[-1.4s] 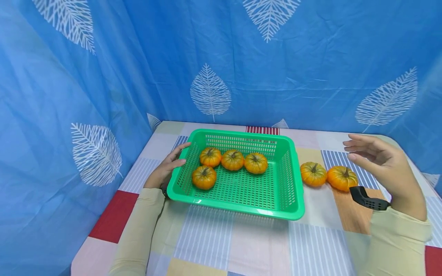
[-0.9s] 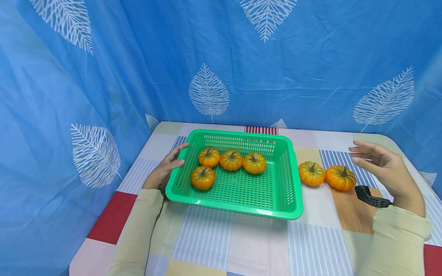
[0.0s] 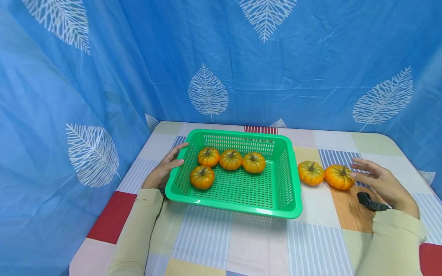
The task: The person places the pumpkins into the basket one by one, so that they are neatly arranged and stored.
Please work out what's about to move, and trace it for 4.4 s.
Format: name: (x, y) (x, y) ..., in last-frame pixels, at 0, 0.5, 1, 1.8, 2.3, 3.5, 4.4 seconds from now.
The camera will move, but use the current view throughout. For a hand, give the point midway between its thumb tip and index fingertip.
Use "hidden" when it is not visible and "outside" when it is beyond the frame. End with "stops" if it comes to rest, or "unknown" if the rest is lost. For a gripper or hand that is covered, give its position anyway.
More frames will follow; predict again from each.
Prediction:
small orange pumpkin: (339, 177) (339, 177) (340, 176) (342, 170) (340, 161) (312, 154) (290, 162)
right hand: (352, 167) (349, 172) (346, 174) (349, 168) (349, 159) (321, 153) (298, 162)

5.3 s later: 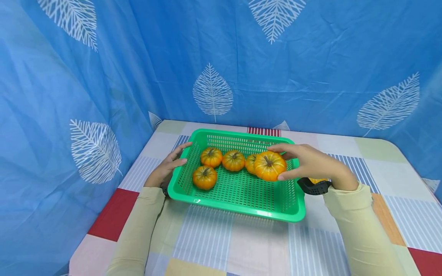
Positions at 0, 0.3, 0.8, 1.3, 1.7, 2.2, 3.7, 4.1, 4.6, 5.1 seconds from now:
small orange pumpkin: (270, 166) (259, 170) (246, 173) (239, 177) (236, 179) (233, 182) (230, 180) stops
right hand: (274, 165) (262, 168) (249, 171) (242, 175) (238, 177) (235, 179) (238, 169) (245, 163) (262, 157) (282, 154)

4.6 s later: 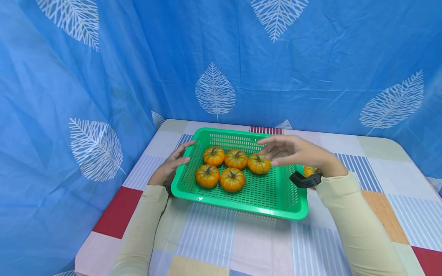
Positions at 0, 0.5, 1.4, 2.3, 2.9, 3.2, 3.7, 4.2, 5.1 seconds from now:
small orange pumpkin: (313, 172) (313, 172) (313, 172) (313, 172) (313, 172) (313, 172) (313, 172) (319, 175) (322, 167)
right hand: (266, 155) (286, 152) (323, 148) (335, 148) (326, 161) (324, 164) (322, 170) (321, 172) (324, 164)

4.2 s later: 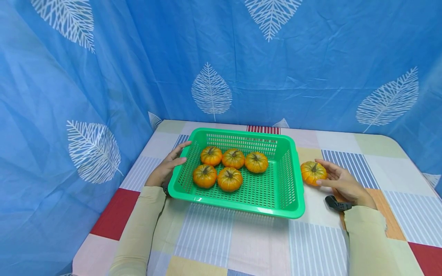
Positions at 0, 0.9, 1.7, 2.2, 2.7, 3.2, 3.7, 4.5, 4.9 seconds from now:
small orange pumpkin: (314, 173) (315, 166) (316, 156) (306, 157) (298, 161) (289, 166) (282, 168) (266, 170) (261, 173)
right hand: (318, 170) (321, 162) (324, 153) (313, 155) (304, 160) (295, 166) (286, 167) (268, 167) (262, 170)

